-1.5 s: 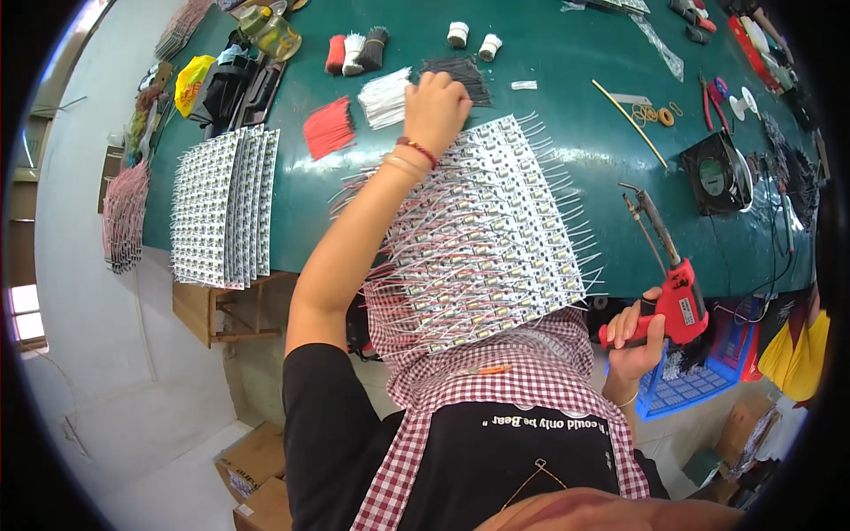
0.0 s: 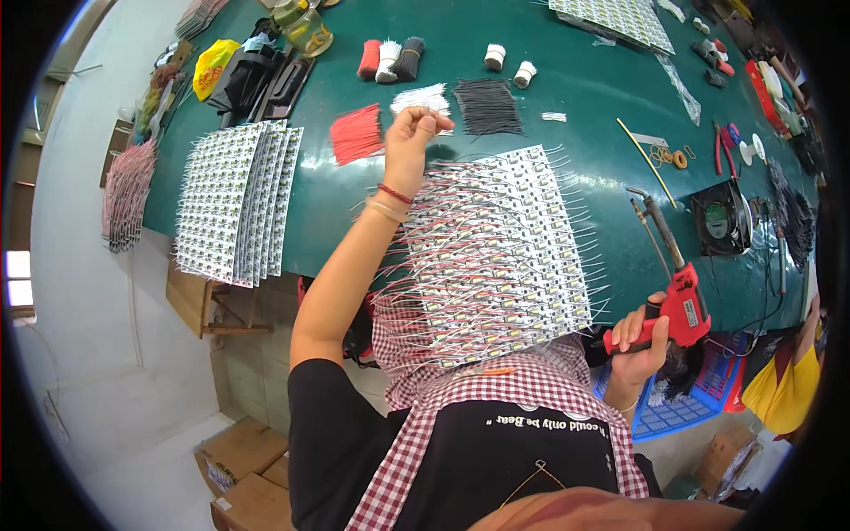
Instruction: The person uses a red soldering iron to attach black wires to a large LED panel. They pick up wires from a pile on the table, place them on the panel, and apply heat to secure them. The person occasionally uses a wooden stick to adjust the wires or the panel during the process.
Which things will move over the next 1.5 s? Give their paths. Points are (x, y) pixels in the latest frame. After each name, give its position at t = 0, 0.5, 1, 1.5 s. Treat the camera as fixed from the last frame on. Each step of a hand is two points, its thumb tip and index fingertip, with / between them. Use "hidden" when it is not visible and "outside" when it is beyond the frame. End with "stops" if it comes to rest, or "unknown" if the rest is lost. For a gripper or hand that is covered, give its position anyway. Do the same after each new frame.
red soldering iron: (681, 303) (691, 287) (610, 236) (633, 259)
small bunch of thin wires: (436, 122) (502, 158) (579, 275) (569, 263)
left hand: (429, 115)/(438, 118) (493, 164)/(508, 166) (567, 277)/(574, 285) (553, 256)/(558, 252)
right hand: (669, 318)/(654, 295) (678, 302)/(660, 276) (600, 260)/(587, 260) (592, 284)/(602, 268)

